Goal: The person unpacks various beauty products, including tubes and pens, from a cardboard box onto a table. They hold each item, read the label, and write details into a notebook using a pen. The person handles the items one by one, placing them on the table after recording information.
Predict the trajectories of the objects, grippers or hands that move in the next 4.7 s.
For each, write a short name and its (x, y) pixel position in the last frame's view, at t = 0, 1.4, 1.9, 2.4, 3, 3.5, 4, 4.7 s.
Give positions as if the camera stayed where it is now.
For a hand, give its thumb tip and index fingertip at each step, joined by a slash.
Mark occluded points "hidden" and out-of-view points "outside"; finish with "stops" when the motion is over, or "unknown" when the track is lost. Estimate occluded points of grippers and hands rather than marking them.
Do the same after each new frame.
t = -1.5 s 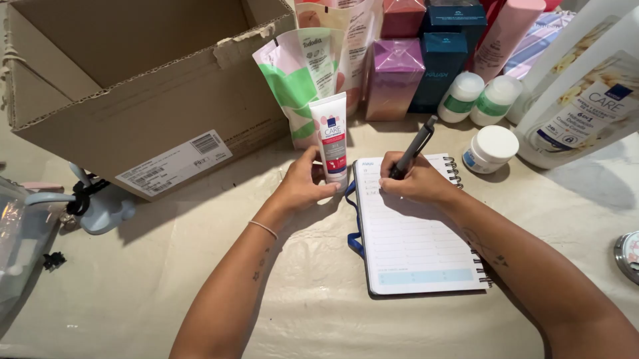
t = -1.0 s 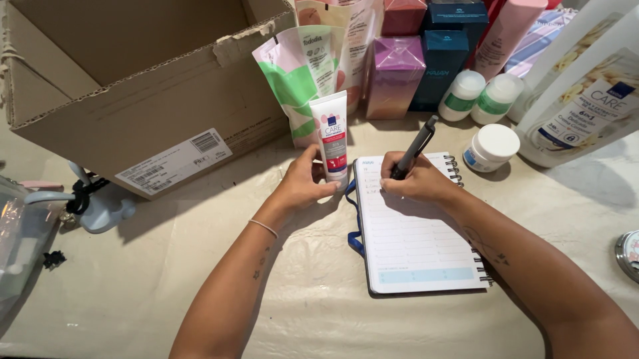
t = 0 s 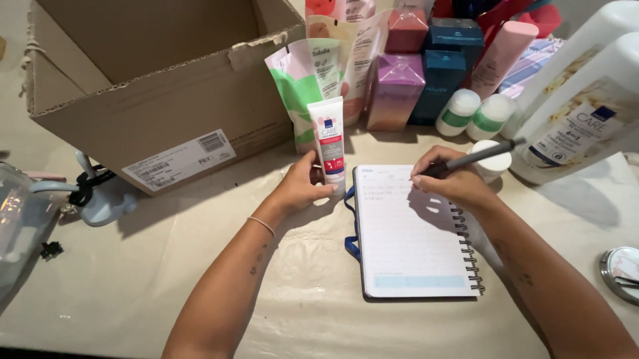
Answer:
white cream tube with red label: (329, 141) (332, 145) (331, 145) (332, 145) (331, 145) (331, 144) (331, 144) (295, 118)
black pen: (466, 161) (446, 172) (444, 166) (431, 173) (430, 174) (431, 172) (436, 167) (434, 166)
left hand: (339, 190)/(331, 164) (342, 195)/(333, 167) (343, 195)/(334, 166) (340, 195)/(333, 168) (341, 195)/(334, 168) (340, 194)/(332, 167) (346, 188)/(333, 164) (288, 122)/(297, 107)
right hand: (412, 181)/(416, 170) (399, 187)/(400, 179) (400, 189)/(402, 182) (390, 197)/(391, 189) (391, 197)/(391, 189) (393, 198)/(393, 191) (395, 193)/(395, 185) (395, 192)/(396, 184)

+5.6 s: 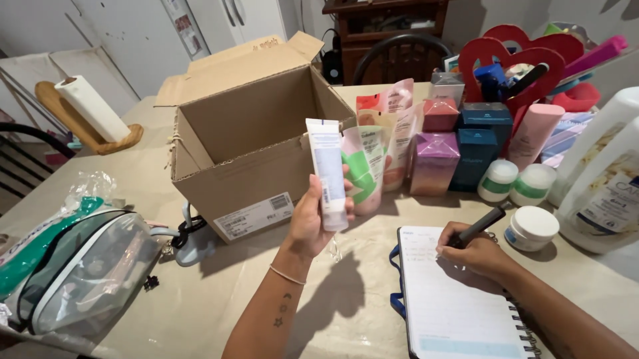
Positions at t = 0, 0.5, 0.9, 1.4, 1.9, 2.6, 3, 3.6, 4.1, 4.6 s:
white cream tube with red label: (329, 175) (334, 175) (335, 176) (338, 180) (338, 181) (339, 182) (340, 183) (343, 184) (345, 185) (353, 192)
black pen: (473, 229) (474, 230) (476, 230) (474, 231) (474, 231) (474, 231) (475, 231) (475, 231) (476, 231) (503, 220)
left hand: (313, 176)/(346, 169) (318, 178)/(350, 169) (318, 182)/(345, 173) (320, 182)/(352, 183) (319, 181)/(354, 187) (320, 183)/(353, 189) (322, 184)/(355, 190) (325, 186)/(356, 193) (326, 187)/(358, 194) (354, 198)/(363, 198)
right hand: (439, 252)/(438, 246) (438, 254)/(437, 248) (439, 253)/(438, 247) (437, 253)/(437, 248) (438, 253)/(437, 248) (437, 254)/(437, 249) (437, 254)/(437, 248) (438, 254)/(438, 248) (440, 254)/(439, 249) (460, 237)/(465, 230)

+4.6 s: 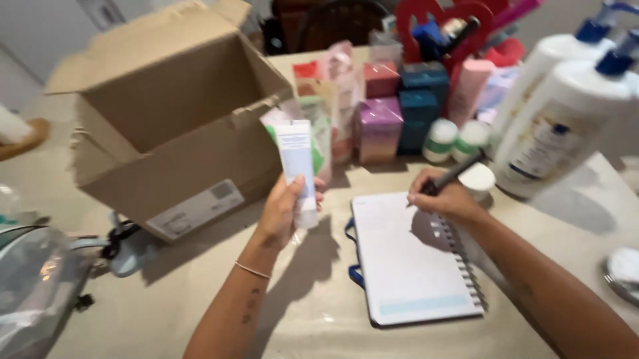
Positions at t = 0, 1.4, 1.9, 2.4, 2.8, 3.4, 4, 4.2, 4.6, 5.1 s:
black pen: (446, 178) (432, 191) (429, 189) stops
left hand: (300, 176)/(310, 174) (328, 196)/(313, 190) (334, 200)/(319, 194) (325, 199)/(311, 193) stops
right hand: (409, 200)/(413, 193) (402, 216)/(401, 209) (400, 218)/(401, 211) (403, 214)/(405, 209) stops

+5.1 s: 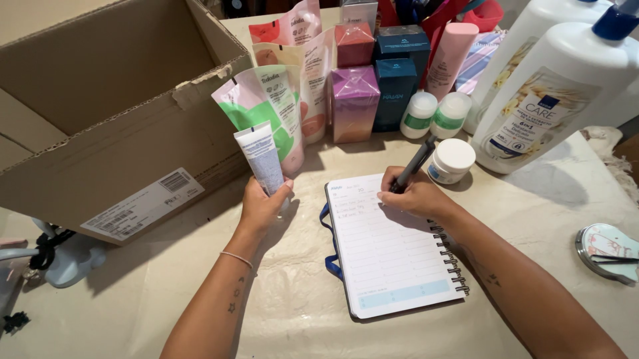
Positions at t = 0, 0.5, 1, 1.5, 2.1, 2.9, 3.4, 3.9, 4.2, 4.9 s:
white cream tube with red label: (263, 161) (258, 152) (264, 183) (278, 213) (304, 250) stops
left hand: (294, 182)/(287, 181) (292, 172)/(278, 166) (285, 190)/(275, 167) (282, 188)/(283, 169) (289, 191)/(319, 209) (288, 191)/(314, 210) stops

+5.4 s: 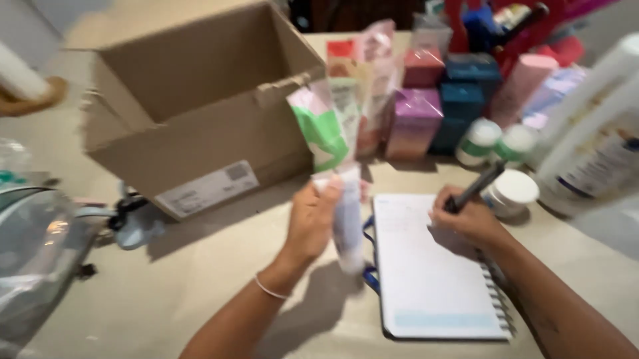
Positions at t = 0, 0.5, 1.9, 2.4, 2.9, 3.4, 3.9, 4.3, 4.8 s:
white cream tube with red label: (345, 215) (324, 184) (316, 172) (317, 171) (320, 177) (449, 134) (487, 138) (495, 147) (495, 147)
black pen: (472, 189) (472, 196) (470, 194) (473, 191) (533, 164) (511, 172) (525, 157) (563, 150) (523, 199)
left hand: (340, 177)/(359, 180) (312, 170)/(319, 154) (336, 182)/(319, 179) (335, 181)/(320, 177) (325, 204)/(323, 180) (470, 167)/(443, 135) (488, 168)/(471, 145) (457, 139)/(449, 118) (234, 108)/(232, 114)
right hand: (428, 215)/(433, 211) (431, 222)/(435, 214) (433, 218)/(437, 215) (434, 217)/(440, 215) (466, 168)/(474, 163) (482, 189)/(506, 170) (517, 187)/(534, 163) (548, 146)/(552, 165) (483, 186)/(469, 182)

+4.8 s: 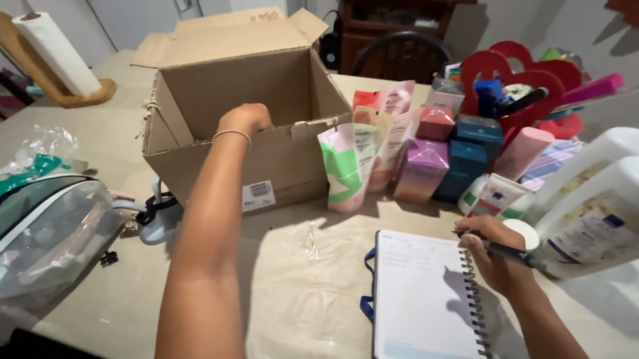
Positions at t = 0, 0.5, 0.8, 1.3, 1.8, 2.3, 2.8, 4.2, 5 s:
black pen: (502, 250) (439, 275) (432, 249) (432, 241) (430, 254) (436, 270) (464, 265) (468, 254) (425, 245)
white cream tube with teal label: hidden hidden hidden hidden hidden (289, 99) (358, 103) (355, 188) (347, 203)
left hand: (264, 133)/(261, 137) (297, 129)/(297, 111) (291, 161)/(295, 149) (282, 184)/(294, 183) (297, 183)/(279, 189) (265, 80)/(266, 87) (339, 39)/(337, 43) (366, 233)/(354, 207) (354, 248)/(349, 222)
right hand: (469, 234)/(458, 228) (421, 263)/(416, 257) (414, 256)/(413, 253) (418, 255)/(408, 245) (415, 255)/(410, 255) (416, 248)/(414, 251) (431, 243)/(414, 233) (443, 223)/(422, 233) (387, 266)/(392, 260)

